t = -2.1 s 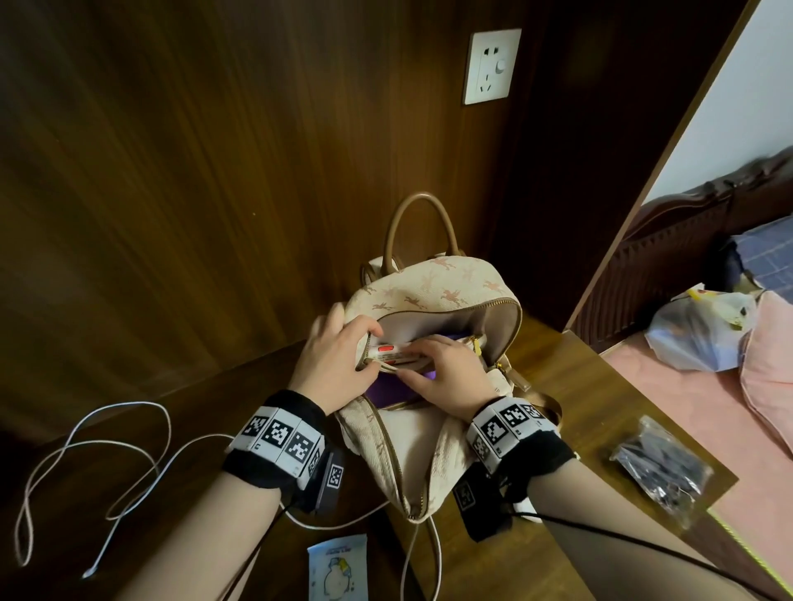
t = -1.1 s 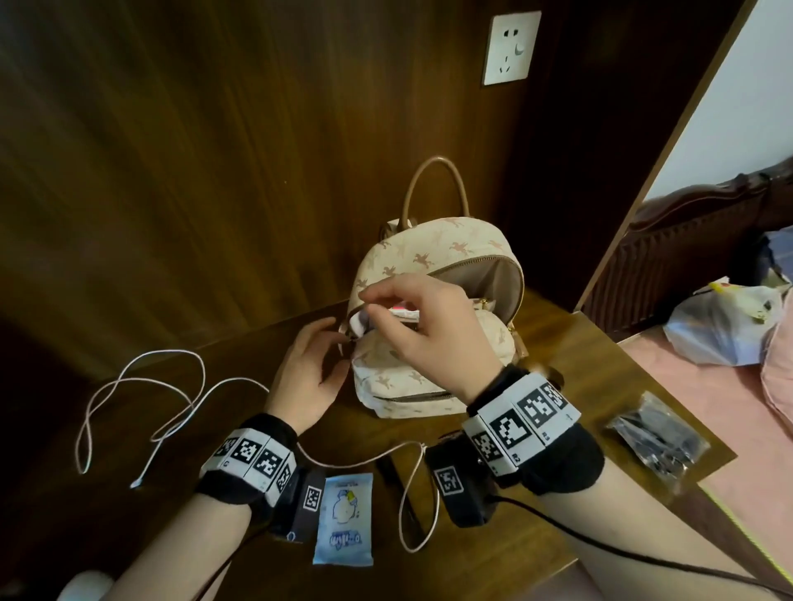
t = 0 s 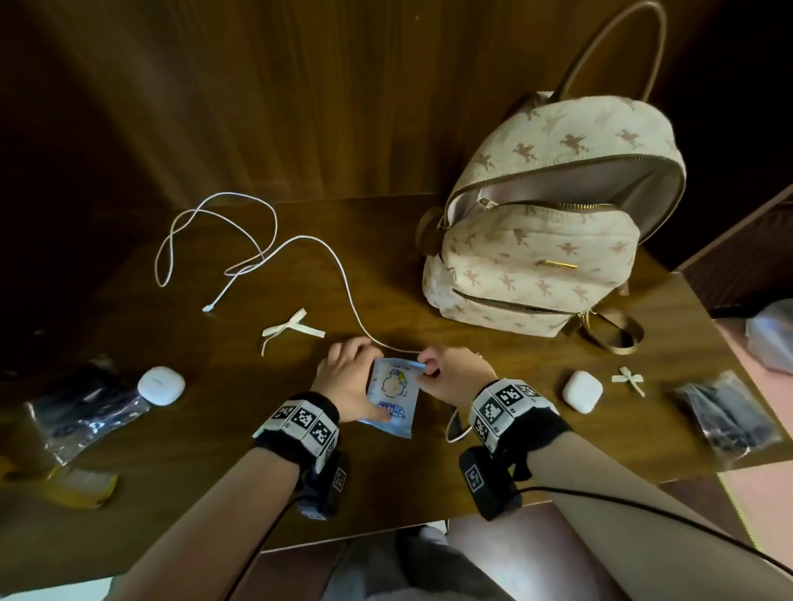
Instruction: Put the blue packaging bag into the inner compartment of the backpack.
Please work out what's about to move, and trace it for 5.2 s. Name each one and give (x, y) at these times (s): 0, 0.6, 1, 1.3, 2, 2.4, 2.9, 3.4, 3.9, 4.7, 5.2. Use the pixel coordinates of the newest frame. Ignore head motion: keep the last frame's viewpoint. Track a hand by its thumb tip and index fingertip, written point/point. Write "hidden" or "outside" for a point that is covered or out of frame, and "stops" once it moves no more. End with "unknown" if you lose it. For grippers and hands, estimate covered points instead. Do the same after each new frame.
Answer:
beige patterned backpack: (554, 217) (554, 217) (554, 217) (554, 217) (577, 208) (568, 211) (563, 207) (560, 217) (559, 219) (558, 222) (557, 229)
blue wet wipes packet: (393, 395) (396, 311) (436, 160) (574, 91) (562, 211) (551, 244) (545, 250) (540, 264) (524, 267) (508, 264) hidden
left hand: (390, 416)/(378, 354) (396, 339)/(374, 281) (450, 190)/(413, 157) (494, 121)/(490, 129) (524, 246)/(532, 191) (520, 276)/(529, 211) (523, 260)/(504, 240) (507, 255)/(495, 253) stops
right hand: (413, 374)/(418, 362) (406, 318)/(414, 300) (471, 170)/(480, 147) (603, 105)/(623, 82) (596, 213)/(606, 202) (582, 242)/(591, 228) (577, 243)/(582, 229) (574, 255)/(567, 242) (559, 251)/(546, 236) (560, 267)/(519, 254) (539, 288)/(509, 270)

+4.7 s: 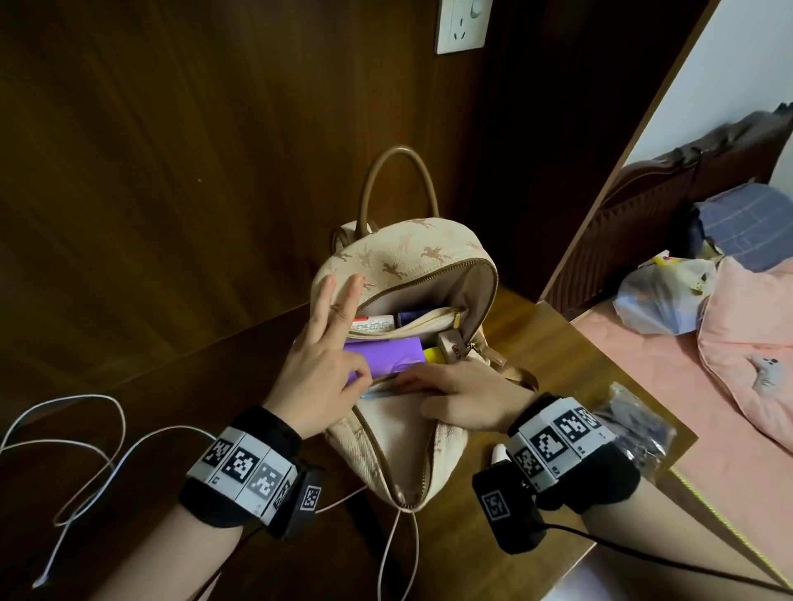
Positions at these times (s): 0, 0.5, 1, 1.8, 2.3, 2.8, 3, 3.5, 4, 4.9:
beige patterned backpack: (404, 349) (407, 357) (409, 358) (411, 341) (424, 361) (430, 380) (432, 383) (425, 375) (408, 368) (380, 373)
left hand: (367, 382)/(359, 392) (369, 384)/(361, 395) (372, 389)/(359, 404) (363, 371)/(364, 366) (389, 373)/(370, 392) (411, 442)/(364, 420) (407, 424)/(357, 421) (398, 393)/(377, 395) (377, 417)/(351, 343) (266, 484)/(266, 441)
right hand: (418, 408)/(385, 383) (410, 431)/(383, 399) (376, 435)/(387, 416) (438, 356)/(452, 381) (471, 332)/(466, 364) (471, 357)/(486, 396) (480, 352)/(500, 399) (485, 337)/(472, 369) (501, 389)/(498, 381) (358, 486)/(355, 489)

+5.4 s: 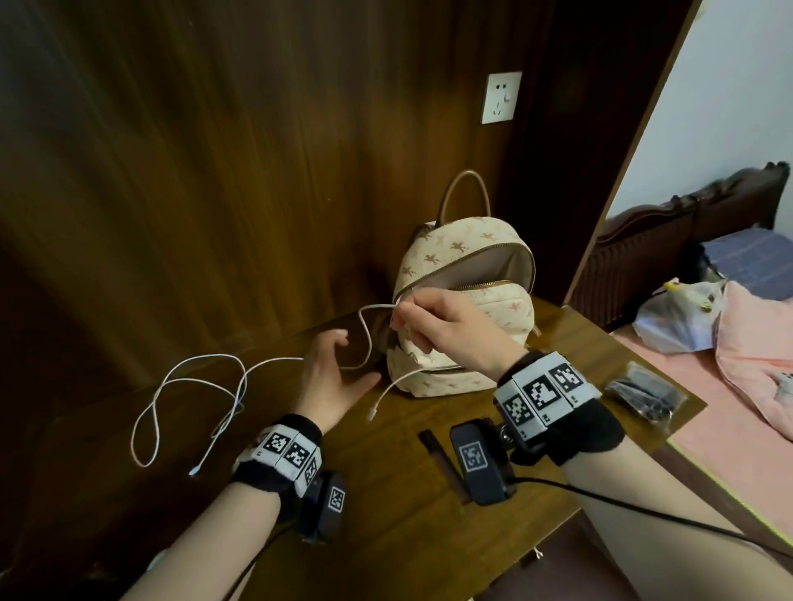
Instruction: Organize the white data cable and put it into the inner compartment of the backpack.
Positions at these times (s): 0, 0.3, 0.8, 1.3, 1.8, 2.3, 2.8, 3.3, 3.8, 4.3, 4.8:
white data cable: (248, 371) (273, 359) (293, 321) (307, 199) (305, 105) (305, 217) (300, 206) (254, 118) (251, 124) (228, 213) (336, 290)
left hand: (376, 375)/(345, 334) (372, 358)/(365, 323) (226, 349)/(235, 370) (240, 201)/(268, 219) (200, 99)/(239, 115) (218, 264)/(216, 276) (209, 183)/(246, 219) (142, 93)/(195, 140) (89, 94)/(158, 140) outside (64, 207)/(72, 167)
right hand: (396, 300)/(394, 329) (377, 257)/(364, 287) (450, 245)/(431, 257) (271, 277)/(314, 203) (305, 221)/(287, 255) (465, 166)/(446, 187) (322, 323)/(338, 289) (276, 319)/(282, 325) (288, 312)/(292, 326) (353, 299)/(361, 331) (351, 205)/(348, 231)

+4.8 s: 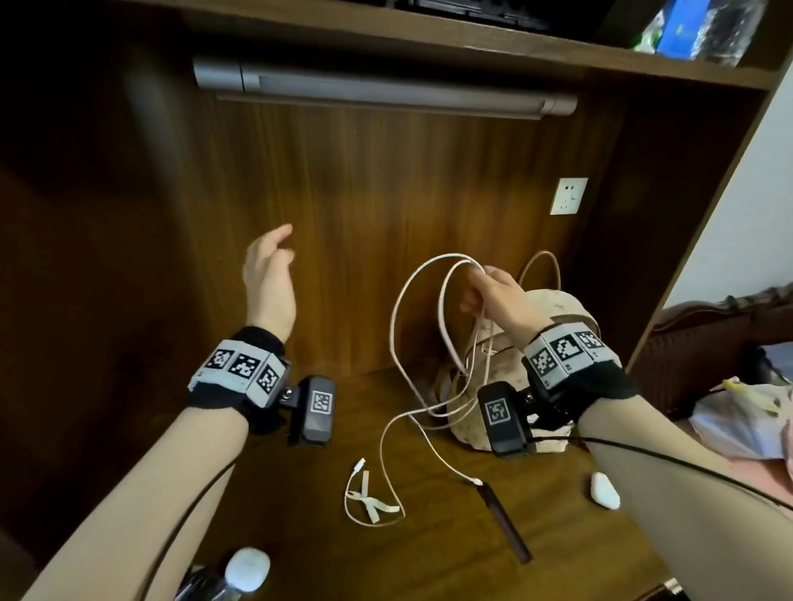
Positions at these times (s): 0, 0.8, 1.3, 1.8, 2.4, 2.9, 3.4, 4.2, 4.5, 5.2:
white data cable: (428, 335) (424, 239) (406, 241) (416, 291) (500, 300) (556, 278) (584, 263) (621, 282) (642, 306) (617, 299)
left hand: (287, 246)/(291, 221) (379, 220)/(351, 260) (365, 305)/(342, 314) (422, 335)/(398, 346) (512, 354)/(484, 343) (587, 330)/(581, 327) (556, 292)/(558, 307) (629, 232)/(631, 235) (653, 230)/(659, 237) (625, 305)/(574, 256)
right hand: (469, 267)/(468, 285) (455, 268)/(461, 287) (476, 252)/(485, 261) (457, 250)/(468, 248) (523, 238)/(538, 221) (581, 231)/(600, 210) (691, 218)/(701, 217) (592, 290)/(585, 250) (612, 297)/(614, 284) (595, 275)/(594, 284)

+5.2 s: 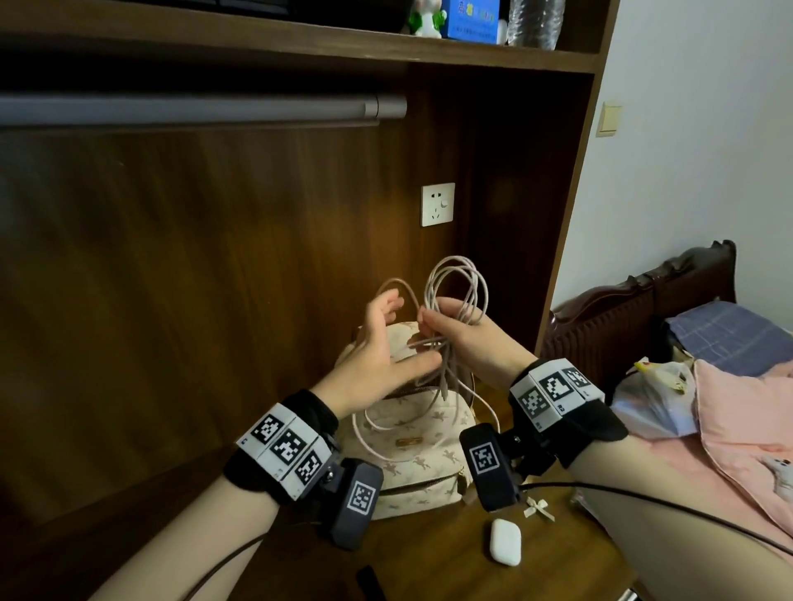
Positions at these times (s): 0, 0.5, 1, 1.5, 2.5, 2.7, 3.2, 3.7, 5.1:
white data cable: (446, 341) (450, 323) (465, 322) (490, 323) (432, 326) (427, 324) (444, 326) (458, 325) (401, 337)
left hand: (445, 353)/(399, 289) (454, 355)/(458, 331) (443, 363)/(446, 367) (412, 371)/(419, 354) (422, 294)/(425, 294) (416, 301)/(421, 295) (451, 299)/(442, 266) (484, 306)/(464, 305) (388, 320)/(393, 315)
right hand: (420, 312)/(416, 326) (420, 282)/(419, 297) (450, 275)/(449, 293) (480, 258)/(479, 286) (401, 350)/(398, 349) (392, 362)/(394, 351) (406, 343)/(413, 349) (422, 345)/(419, 355) (405, 332)/(406, 358)

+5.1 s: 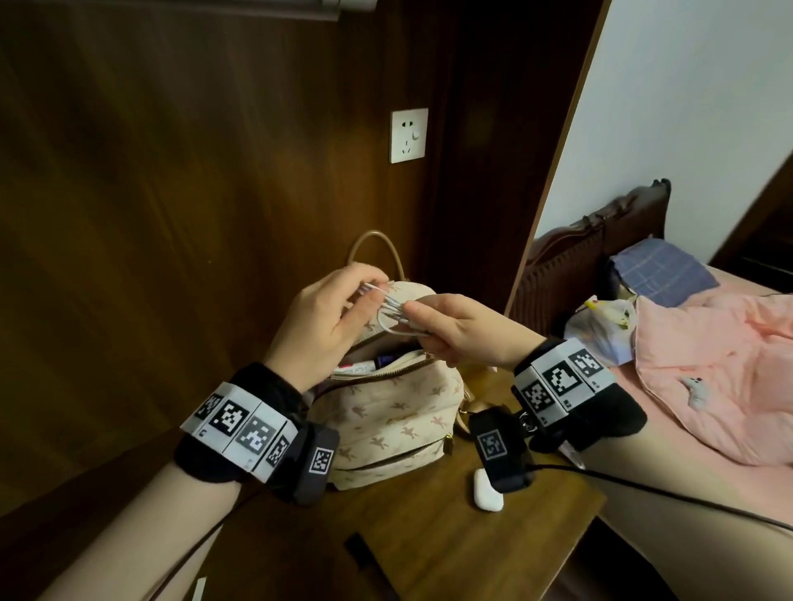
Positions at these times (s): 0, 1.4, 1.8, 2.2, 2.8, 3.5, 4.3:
white data cable: (396, 310) (393, 378) (378, 383) (374, 369) (372, 374) (369, 367) (364, 369)
left hand: (381, 291)/(382, 282) (338, 380)/(354, 365) (333, 390)/(356, 353) (337, 395)/(344, 368) (348, 400)/(343, 374) (344, 400)/(343, 375) (344, 379)/(339, 381)
right hand: (401, 304)/(403, 335) (402, 376)/(407, 403) (384, 379)/(399, 406) (382, 362)/(389, 392) (381, 372)/(379, 375) (380, 363)/(374, 373) (379, 365)/(378, 375)

